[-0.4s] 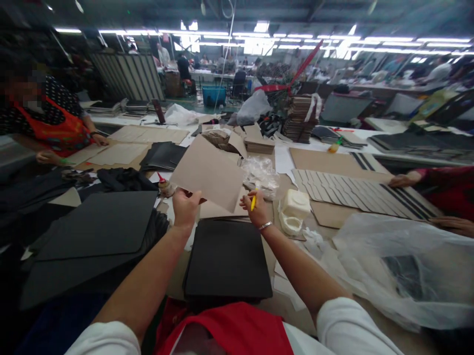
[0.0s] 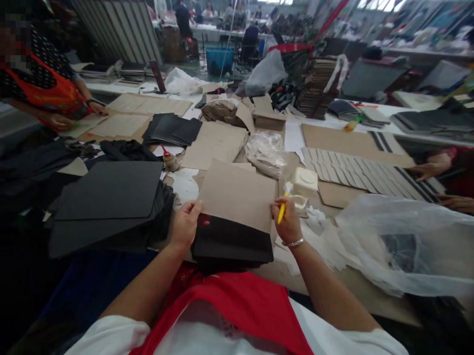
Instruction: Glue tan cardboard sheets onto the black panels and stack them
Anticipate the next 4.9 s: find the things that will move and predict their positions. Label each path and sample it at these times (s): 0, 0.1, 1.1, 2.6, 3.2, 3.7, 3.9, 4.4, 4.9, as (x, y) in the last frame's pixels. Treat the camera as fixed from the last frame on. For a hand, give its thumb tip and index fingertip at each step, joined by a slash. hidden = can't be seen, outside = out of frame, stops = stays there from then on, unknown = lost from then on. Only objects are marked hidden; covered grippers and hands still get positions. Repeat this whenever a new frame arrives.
yellow-handled glue brush: (284, 205) (283, 217) (272, 221) hidden (279, 202) (311, 247) (291, 258) (299, 254) (312, 236)
tan cardboard sheet: (238, 195) (240, 210) (233, 222) stops
thin white strip: hidden hidden hidden hidden hidden (296, 259) (287, 257) (290, 256) (297, 229)
left hand: (204, 203)/(202, 208) (205, 216)/(201, 226) (207, 231)/(195, 244) (215, 234)/(223, 230) (218, 235)/(224, 232) (223, 240)/(222, 232) (224, 240)/(222, 231) (224, 242)/(221, 232) (268, 236)/(270, 217)
right hand: (273, 205)/(277, 202) (273, 216)/(276, 213) (267, 223)/(265, 221) unknown

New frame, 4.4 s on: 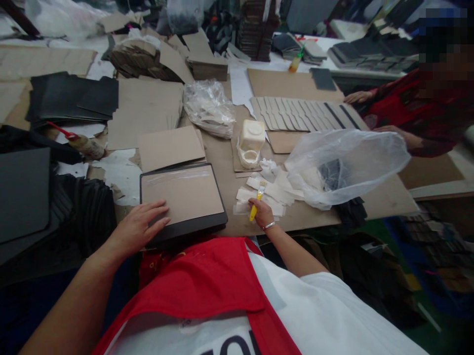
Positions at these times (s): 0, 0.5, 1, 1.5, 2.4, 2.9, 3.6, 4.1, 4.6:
yellow-handled glue brush: (256, 203) (258, 185) (254, 172) (219, 167) (210, 160) (231, 152) (224, 170) (202, 169) (219, 174)
black rounded panel: (19, 192) (19, 192) (19, 192) (19, 192) (19, 192) (19, 192) (19, 192) outside outside
thin white strip: (247, 208) (241, 182) (234, 171) (176, 183) (171, 173) stops
left hand: (168, 220)/(168, 210) (211, 199)/(212, 178) (233, 175)/(233, 181) (150, 184)/(150, 195) (146, 175)/(144, 183) (129, 176)/(128, 175) (132, 201)/(122, 185) (51, 223)/(25, 210) (18, 226)/(40, 203)
right hand: (251, 205)/(248, 202) (247, 187)/(247, 182) (242, 174)/(244, 168) (209, 175)/(212, 168) (202, 167)/(204, 160) (214, 158)/(220, 150) (218, 176)/(213, 169) (186, 182)/(187, 171) unknown

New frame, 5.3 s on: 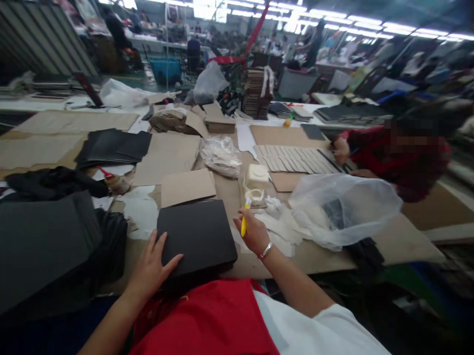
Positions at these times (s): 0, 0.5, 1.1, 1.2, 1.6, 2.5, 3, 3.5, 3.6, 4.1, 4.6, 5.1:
yellow-handled glue brush: (245, 217) (261, 194) (272, 196) (273, 198) (264, 178) (193, 161) (225, 178) (236, 166) (224, 172) (235, 191) (237, 219) (235, 218)
tan cardboard sheet: (188, 186) (188, 186) (188, 186) (188, 186) (188, 186) (188, 186) (188, 186) (161, 156) (162, 153) (178, 190) (193, 231) (193, 229)
left hand: (178, 253)/(167, 232) (187, 243)/(191, 238) (140, 245)/(146, 252) (136, 247)/(138, 259) (178, 203)/(179, 198) (202, 190)/(198, 193) (196, 199)/(196, 189) (167, 170)/(168, 171) (155, 165)/(151, 167) (148, 205)/(147, 203) (156, 242)/(155, 251) (159, 238)/(156, 249)
right hand: (239, 217)/(241, 212) (257, 194)/(257, 194) (270, 194)/(268, 195) (270, 196)/(268, 197) (255, 176)/(256, 180) (189, 162)/(189, 165) (219, 178)/(220, 181) (227, 162)/(227, 162) (215, 169)/(217, 171) (220, 198)/(227, 193) (226, 226)/(231, 222) (225, 224)/(229, 220)

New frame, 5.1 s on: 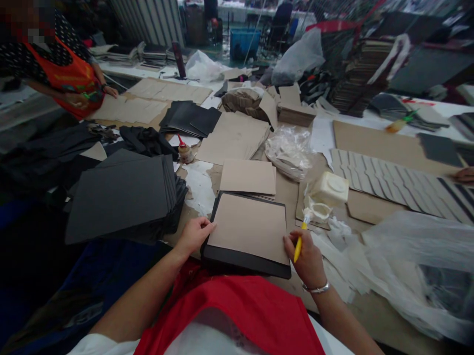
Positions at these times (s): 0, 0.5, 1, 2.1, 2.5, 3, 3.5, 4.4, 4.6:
yellow-handled glue brush: (301, 237) (301, 237) (297, 234) (269, 208) (270, 198) (306, 209) (260, 200) (291, 246) (323, 250)
thin white strip: hidden hidden hidden hidden hidden hidden hidden (286, 240) (308, 245)
left hand: (217, 223)/(211, 231) (222, 227)/(213, 234) (217, 225)/(210, 231) (220, 226)/(238, 214) (240, 244)/(238, 234) (242, 247)/(239, 235) (246, 245)/(240, 235) (243, 246)/(237, 234) (258, 247)/(259, 225)
right hand: (286, 238)/(291, 235) (288, 239)/(291, 235) (283, 237)/(286, 232) (263, 218)/(258, 214) (271, 188)/(262, 193) (295, 201)/(296, 209) (258, 196)/(257, 201) (288, 249)/(286, 245) (308, 251)/(309, 245)

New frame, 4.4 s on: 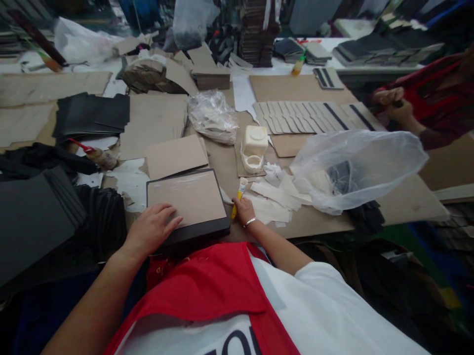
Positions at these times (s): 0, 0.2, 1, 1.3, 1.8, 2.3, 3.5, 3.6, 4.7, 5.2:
yellow-handled glue brush: (238, 200) (251, 191) (220, 176) (212, 166) (212, 165) (213, 164) (178, 184) (198, 183) (149, 212) (205, 165)
black rounded panel: (30, 222) (30, 222) (30, 222) (30, 222) (30, 222) (30, 222) outside (131, 212) (179, 210) (179, 210)
thin white strip: (227, 197) (232, 191) (172, 190) (164, 181) (168, 179) (164, 182) (164, 182) hidden hidden hidden
left hand: (179, 219)/(175, 212) (185, 213)/(182, 195) (172, 204)/(170, 208) (151, 187)/(149, 194) (151, 182)/(149, 191) (167, 189)/(162, 175) (2, 263)/outside (143, 247)/(149, 233) (201, 239)/(207, 230) (198, 236)/(204, 229)
right hand: (236, 204)/(234, 201) (241, 197)/(242, 192) (207, 185)/(211, 182) (202, 174)/(205, 170) (203, 173)/(205, 168) (201, 176)/(200, 171) (164, 193)/(172, 186) (181, 188)/(191, 182) (134, 216)/(145, 213) (196, 164)/(202, 167)

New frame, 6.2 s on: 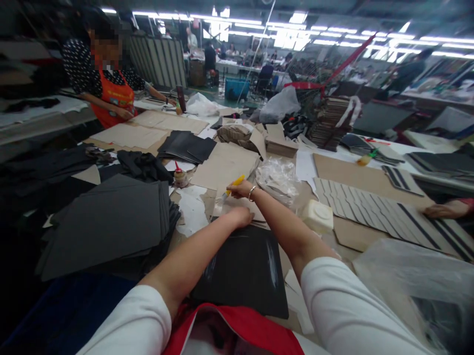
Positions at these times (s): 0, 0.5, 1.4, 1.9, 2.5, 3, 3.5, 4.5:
yellow-handled glue brush: (233, 185) (280, 190) (291, 209) (315, 254) (291, 269) (285, 267) (283, 263) (295, 256)
tan cardboard sheet: (237, 205) (237, 205) (239, 165) (253, 233) (241, 259) (236, 259) (240, 259) (241, 259)
left hand: (256, 214)/(248, 216) (250, 225)/(250, 210) (228, 178)/(225, 173) (210, 233)/(209, 233) (208, 250)/(203, 258) (211, 252)/(203, 259) (212, 251)/(204, 258) (209, 252)/(218, 243)
right hand: (225, 187)/(229, 190) (276, 191)/(276, 195) (282, 204)/(283, 205) (298, 250)/(303, 249) (280, 271)/(282, 269) (279, 270)/(278, 268) (277, 269)/(275, 266) (280, 257)/(288, 252)

